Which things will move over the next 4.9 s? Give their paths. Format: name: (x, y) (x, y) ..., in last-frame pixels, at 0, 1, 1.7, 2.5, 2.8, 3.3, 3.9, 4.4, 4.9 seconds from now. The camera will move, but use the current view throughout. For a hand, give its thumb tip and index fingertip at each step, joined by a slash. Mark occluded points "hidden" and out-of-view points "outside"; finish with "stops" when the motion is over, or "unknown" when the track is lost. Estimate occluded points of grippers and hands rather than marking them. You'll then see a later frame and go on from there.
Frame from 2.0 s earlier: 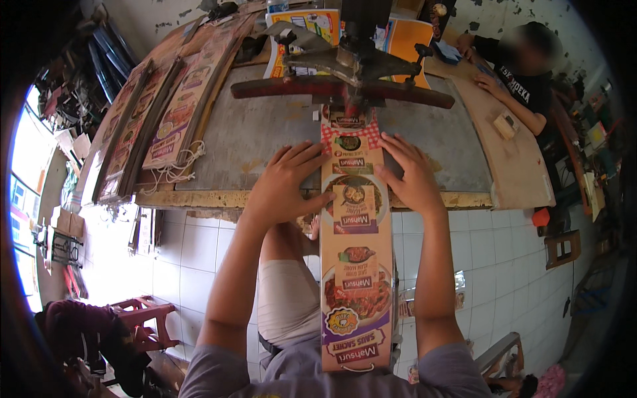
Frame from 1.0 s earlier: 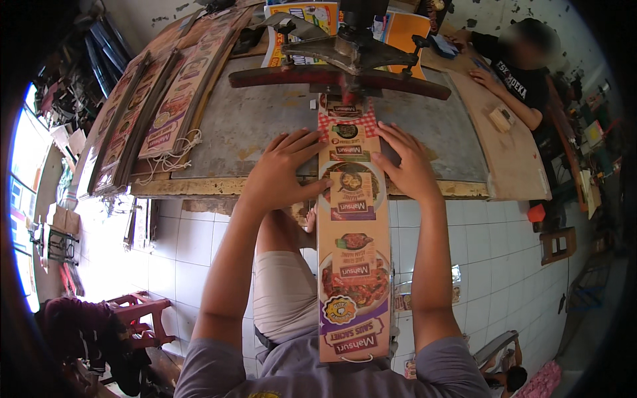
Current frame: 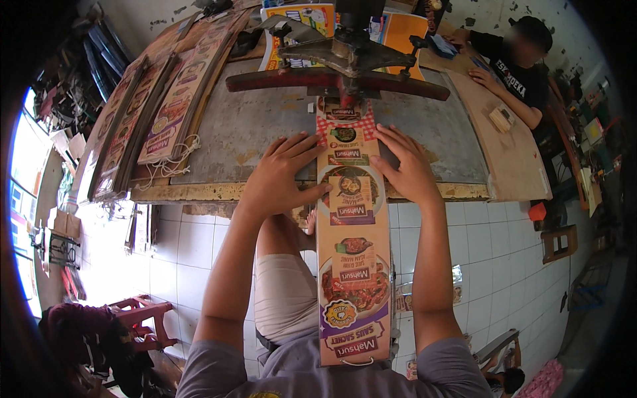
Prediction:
small wooden block: (502, 118) (501, 116) (489, 128) (339, 132) (339, 113) (338, 112) (341, 114) (348, 117) (350, 118)
right hand: (373, 160)/(380, 132) (495, 123)/(502, 110) (489, 134)/(492, 123) (355, 165)/(344, 141) (347, 141)/(339, 120) (344, 140)/(341, 120) (343, 141)/(348, 121) (376, 133)/(374, 114) (372, 137)/(371, 116)

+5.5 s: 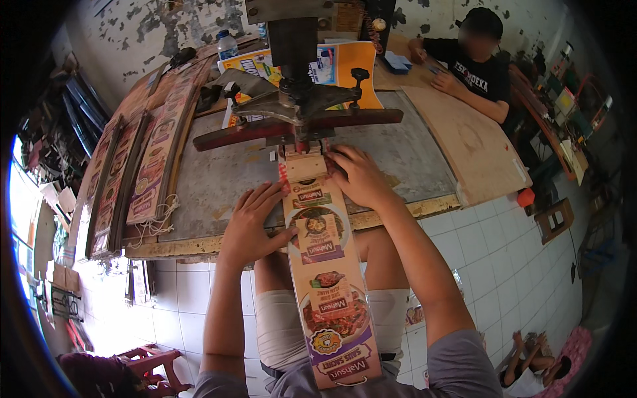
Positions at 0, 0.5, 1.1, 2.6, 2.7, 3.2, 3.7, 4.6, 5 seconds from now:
small wooden block: (306, 165) (303, 166) (306, 177) (452, 105) stops
left hand: (293, 231)/(283, 191) (294, 230)/(284, 189) (292, 238)/(291, 200) (256, 255)/(230, 253) stops
right hand: (334, 172)/(333, 154) (332, 175)/(325, 155) (328, 199)/(325, 175) (461, 117)/(462, 110) (461, 117)/(462, 110) (454, 120)/(454, 110) (454, 121)/(453, 117) stops

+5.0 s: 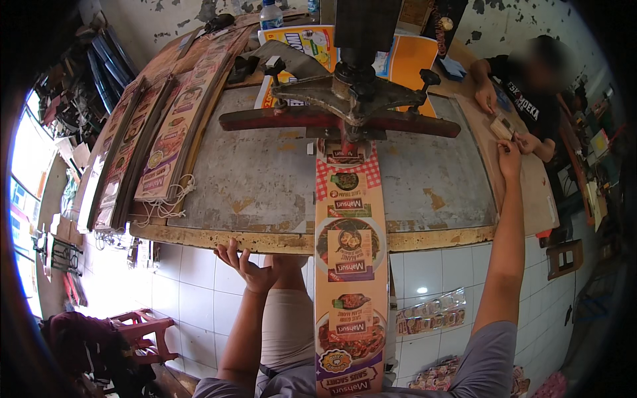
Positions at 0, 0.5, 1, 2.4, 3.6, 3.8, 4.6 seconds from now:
long printed Mahsuri cardboard strip: (350, 275) (350, 275) (350, 275) (350, 275) (353, 264) (356, 265) (352, 217)
left hand: (273, 250)/(246, 247) (274, 251)/(246, 248) (274, 251)/(246, 247) (274, 250)/(246, 246) (320, 323)/(331, 302) (326, 328)/(336, 309) (301, 262)/(293, 241)
right hand: (500, 144)/(499, 142) (500, 144)/(500, 141) (500, 144)/(499, 142) (500, 146)/(499, 143) (375, 247)/(377, 219) (374, 247)/(376, 219) (367, 191)/(368, 165)

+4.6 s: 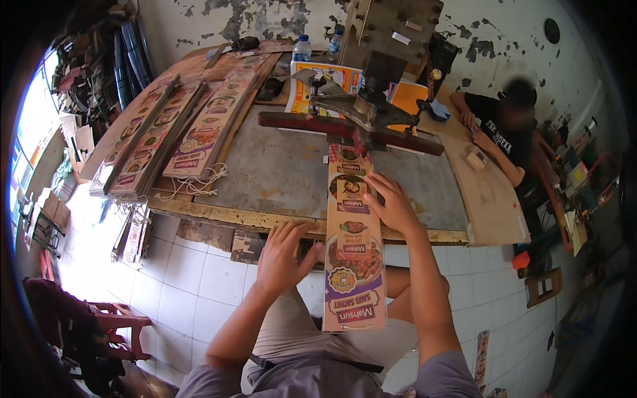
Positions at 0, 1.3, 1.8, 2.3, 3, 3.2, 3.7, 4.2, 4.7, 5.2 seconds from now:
left hand: (314, 243)/(309, 224) (329, 239)/(329, 213) (327, 240)/(330, 212) (327, 239)/(329, 212) (328, 240)/(330, 211) (327, 240)/(329, 212) (318, 242)/(327, 216) (316, 245)/(337, 222) (323, 243)/(338, 222) (328, 236)/(340, 222)
right hand: (366, 197)/(367, 178) (372, 215)/(377, 196) stops

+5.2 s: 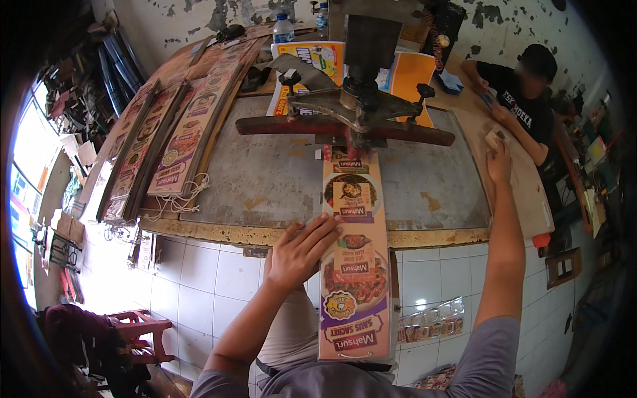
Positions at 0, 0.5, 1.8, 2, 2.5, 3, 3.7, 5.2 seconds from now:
small wooden block: (495, 139) (490, 142) (345, 204) (345, 181) (344, 175) (345, 171) (352, 173) (356, 171)
right hand: (489, 149)/(497, 137) (486, 149)/(493, 139) (363, 214)/(357, 201) (360, 199)/(353, 185) (356, 193)/(352, 179) (359, 193)/(355, 177) (377, 179)/(377, 170) (373, 181)/(375, 160)

